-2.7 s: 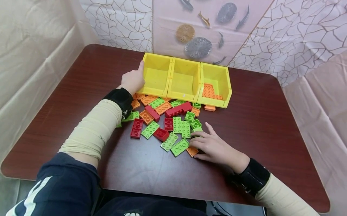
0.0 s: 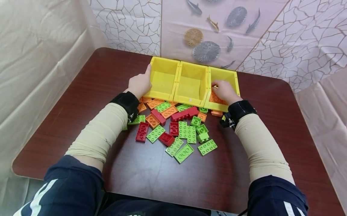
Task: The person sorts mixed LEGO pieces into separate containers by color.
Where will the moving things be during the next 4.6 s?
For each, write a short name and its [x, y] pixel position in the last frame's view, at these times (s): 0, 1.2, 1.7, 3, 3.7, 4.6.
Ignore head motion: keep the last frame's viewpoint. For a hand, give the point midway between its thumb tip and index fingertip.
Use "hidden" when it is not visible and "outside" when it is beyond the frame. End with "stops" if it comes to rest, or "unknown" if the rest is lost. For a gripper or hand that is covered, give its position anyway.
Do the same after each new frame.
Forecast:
small square orange brick: [202, 116] [202, 116] [202, 116] [218, 88] stops
right hand: [214, 87] [207, 118] [204, 119] [222, 90] stops

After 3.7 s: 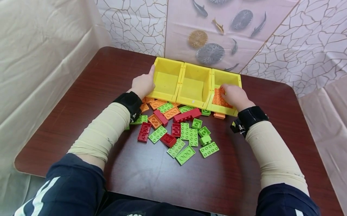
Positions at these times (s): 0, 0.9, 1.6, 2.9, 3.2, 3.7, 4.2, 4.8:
flat rectangular orange brick: hidden hidden hidden [135, 95] [141, 96] [191, 97] [230, 82] [231, 92]
left hand: [157, 74] [157, 73] [158, 75] [144, 112] [146, 112] [194, 98] [235, 83] [237, 92]
right hand: [224, 91] [223, 93] [244, 91] [244, 92] stops

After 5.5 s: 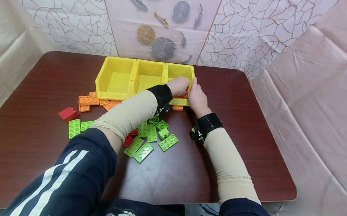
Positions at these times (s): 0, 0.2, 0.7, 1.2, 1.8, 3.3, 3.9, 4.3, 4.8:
flat rectangular orange brick: [89, 100] [89, 100] [89, 100] [89, 100] [83, 100] [185, 93] stops
left hand: [189, 90] [189, 90] [187, 88] [116, 83] [87, 101] [192, 85] [189, 93] stops

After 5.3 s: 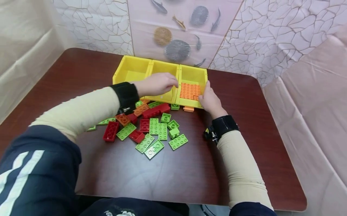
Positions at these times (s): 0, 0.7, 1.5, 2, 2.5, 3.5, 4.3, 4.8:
flat rectangular orange brick: [100, 98] [100, 97] [157, 82] [193, 72] [195, 78] [196, 88] stops
left hand: [178, 87] [109, 97] unknown

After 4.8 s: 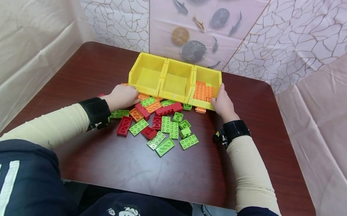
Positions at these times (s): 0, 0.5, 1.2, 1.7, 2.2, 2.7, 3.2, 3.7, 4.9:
flat rectangular orange brick: [143, 97] [141, 99] [194, 78] [205, 84] [205, 83] [204, 84] stops
left hand: [141, 102] [141, 103] [194, 77] [212, 77] [207, 80] [208, 82] [211, 86] [211, 81] [130, 87]

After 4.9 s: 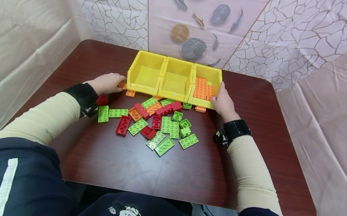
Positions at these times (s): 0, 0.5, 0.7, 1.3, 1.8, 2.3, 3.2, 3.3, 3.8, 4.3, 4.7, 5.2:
small square orange brick: [123, 85] [140, 58] [180, 67] [201, 79] [213, 85] [214, 85] [210, 85] [210, 85] [210, 85] [210, 85] [210, 85] hidden
small square orange brick: [131, 94] [131, 94] [131, 94] [131, 94] [131, 94] [131, 94] [132, 94] [132, 94] [132, 94] [127, 100] [182, 79] hidden
left hand: [129, 86] [148, 63] [184, 70] [219, 80] [215, 82] [215, 81] [160, 99] [154, 100] [136, 97] [133, 102] [186, 82] [217, 77]

